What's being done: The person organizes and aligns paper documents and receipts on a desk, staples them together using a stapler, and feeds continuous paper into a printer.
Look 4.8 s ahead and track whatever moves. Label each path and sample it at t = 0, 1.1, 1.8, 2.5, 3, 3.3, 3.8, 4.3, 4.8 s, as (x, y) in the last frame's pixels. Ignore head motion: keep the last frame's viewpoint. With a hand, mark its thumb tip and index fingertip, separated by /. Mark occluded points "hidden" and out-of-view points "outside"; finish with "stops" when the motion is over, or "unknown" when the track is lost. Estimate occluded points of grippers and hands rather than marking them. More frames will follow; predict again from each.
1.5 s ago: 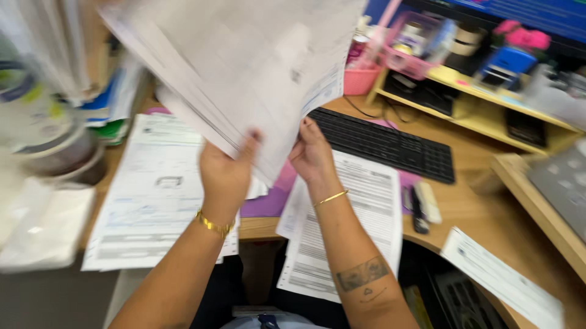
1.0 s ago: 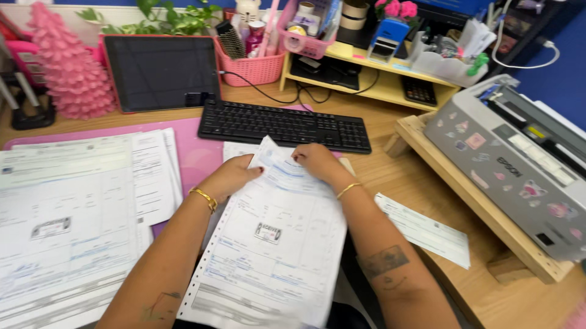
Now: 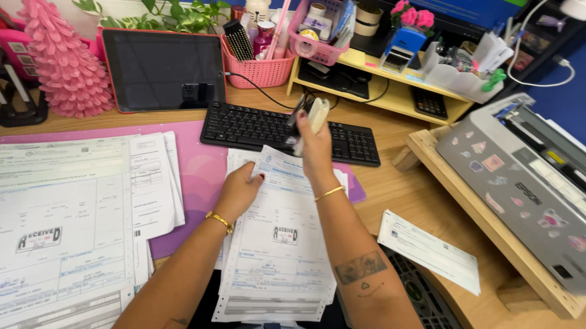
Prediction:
cream and black stapler bunch: (309, 123) (362, 179) (383, 190) stops
pale green check: (429, 251) (429, 251) (453, 259) (468, 265) (469, 265) (451, 228) (321, 203) (304, 178) (301, 173)
left hand: (263, 176)/(262, 171) (272, 181)/(271, 147) (402, 252)/(411, 245) (422, 259)/(418, 256) (428, 246)/(425, 244) (386, 220)/(392, 208) (261, 185)/(252, 162) (245, 176)/(249, 169) (251, 178)/(251, 169)
right hand: (303, 114)/(301, 113) (361, 187)/(370, 172) (460, 288)/(454, 270) (459, 282)/(467, 281) (458, 275)/(467, 277) (466, 248)/(469, 249) (315, 216)/(303, 204) (299, 191)/(287, 181) (294, 188)/(283, 177)

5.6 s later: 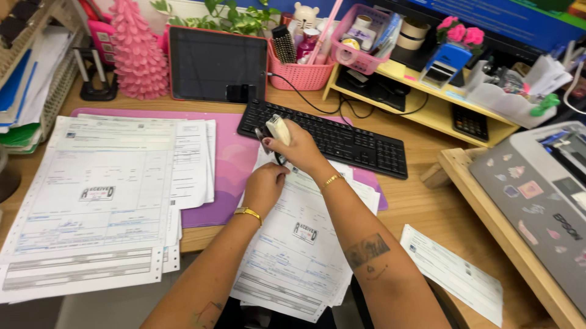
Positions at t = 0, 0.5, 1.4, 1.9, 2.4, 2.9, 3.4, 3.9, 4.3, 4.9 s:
stamped voucher set with perforated edges: (300, 239) (298, 232) (220, 204) (119, 200) (31, 211) stops
cream and black stapler bunch: (275, 137) (263, 134) (254, 94) (163, 158) (300, 174) (309, 182) (188, 175) (235, 167) (299, 193) (303, 161)
pale green check: (311, 174) (330, 180) (257, 128) (133, 124) stops
gray table form: hidden hidden (296, 237) (296, 237) (296, 237) (309, 247) (133, 212) (164, 176) stops
left hand: (283, 174)/(287, 172) (284, 196)/(286, 181) (194, 174)/(210, 151) (85, 181)/(89, 160) (262, 170)/(265, 157) (271, 167)/(275, 155) (102, 123)/(99, 115) (192, 158)/(201, 145) (277, 183)/(272, 160) (274, 184)/(270, 164)
right hand: (271, 139)/(276, 126) (249, 140)/(261, 139) (269, 81)/(255, 81) (163, 139)/(161, 143) (296, 158)/(296, 159) (313, 167)/(312, 168) (187, 157)/(185, 154) (231, 154)/(233, 150) (295, 174)/(306, 164) (304, 144)/(323, 134)

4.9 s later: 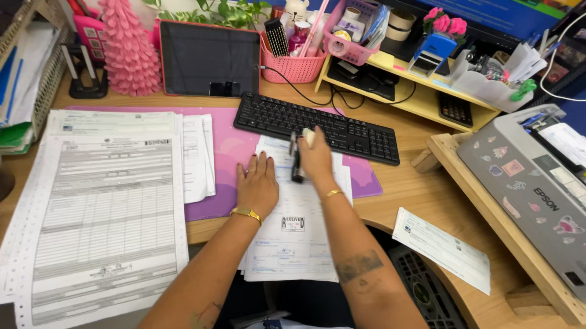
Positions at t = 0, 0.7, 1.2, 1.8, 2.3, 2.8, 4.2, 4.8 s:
cream and black stapler bunch: (300, 154) (393, 189) stops
blue-printed voucher stamped RECEIVED: (293, 215) (293, 215) (299, 199) (300, 195) (295, 196) (298, 196) (306, 179) (291, 179)
left hand: (273, 178)/(268, 158) (273, 147)/(272, 133) (288, 271)/(313, 217) (295, 259)/(306, 235) (277, 251)/(283, 246) (281, 228)/(277, 231) (276, 198)/(273, 190) (295, 234)/(300, 228)
right hand: (301, 137)/(319, 127) (344, 145)/(354, 131) (342, 155)/(355, 139) (350, 155)/(354, 144) (354, 155)/(356, 144) (354, 155)/(356, 145) (355, 158)/(359, 142) (351, 156)/(356, 139)

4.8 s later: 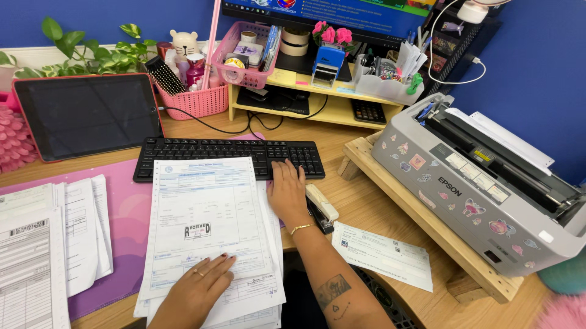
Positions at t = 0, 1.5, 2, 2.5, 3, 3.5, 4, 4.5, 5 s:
blue-printed voucher stamped RECEIVED: (505, 139) (530, 126) (296, 63) (170, 215) outside outside outside outside hidden
blue-printed voucher stamped RECEIVED: (203, 227) hidden (217, 231) (217, 231) (217, 231) (192, 228) (201, 199) (231, 149) (431, 93)
left hand: (223, 284)/(228, 275) (475, 112)/(480, 113) (218, 88)/(235, 74) (107, 240)/(116, 224) outside (164, 305)/(166, 256) (129, 210)/(138, 192) (191, 165)/(181, 145) (392, 99)/(397, 76)
right hand: (273, 182)/(274, 163) (528, 150)/(518, 146) (347, 136)/(325, 109) (210, 253)/(188, 241) outside/(40, 304) (193, 292)/(190, 247) (254, 212)/(258, 183) (283, 179)/(279, 169) (475, 155)/(468, 133)

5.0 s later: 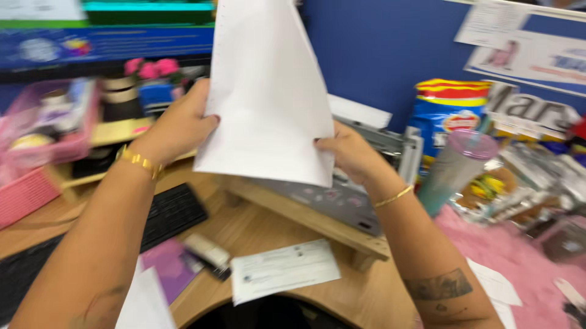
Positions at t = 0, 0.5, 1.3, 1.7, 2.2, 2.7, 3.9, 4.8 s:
blue-printed voucher stamped RECEIVED: (266, 91) (373, 38) (358, 80) (351, 96) (349, 96) (349, 96) (349, 96) hidden
left hand: (217, 113)/(213, 88) (328, 60)/(322, 56) (313, 97)/(305, 77) (363, 125)/(358, 117) (367, 128)/(355, 116) (369, 134)/(356, 115) (370, 209)/(393, 199) outside
right hand: (316, 142)/(305, 122) (402, 80)/(409, 71) (377, 113)/(395, 97) (364, 206)/(367, 154) (422, 149)/(425, 135) (423, 148)/(420, 140) (419, 152)/(422, 165) (93, 223)/(90, 212)

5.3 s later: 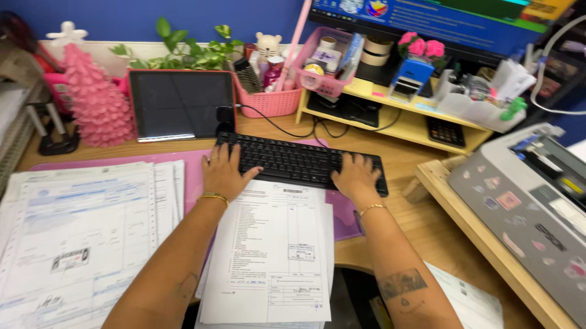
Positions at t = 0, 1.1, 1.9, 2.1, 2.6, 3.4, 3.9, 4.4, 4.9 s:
cream and black stapler bunch: (378, 214) (378, 214) (378, 214) (378, 214) (378, 214) (378, 214) (378, 214) (378, 214) (344, 157)
gray table form: hidden outside outside outside outside (49, 194) (265, 129) (271, 290) (279, 288)
blue-printed voucher stamped RECEIVED: (75, 256) (85, 245) (83, 270) (79, 274) (4, 237) (67, 209) (264, 132) (281, 256) (286, 253)
left hand: (260, 169)/(235, 144) (52, 223)/(25, 212) (45, 227)/(18, 216) (37, 294)/outside outside (24, 250)/(18, 218) (200, 252)/(203, 211) (267, 205)/(273, 196) (270, 202)/(275, 193)
right hand: (334, 175)/(347, 158) (75, 286)/(74, 240) (85, 309)/(83, 257) (79, 312)/(80, 255) (107, 183)/(98, 172) (124, 204)/(120, 183) (222, 159)/(219, 157) (325, 192)/(339, 181) (347, 148)/(344, 144)

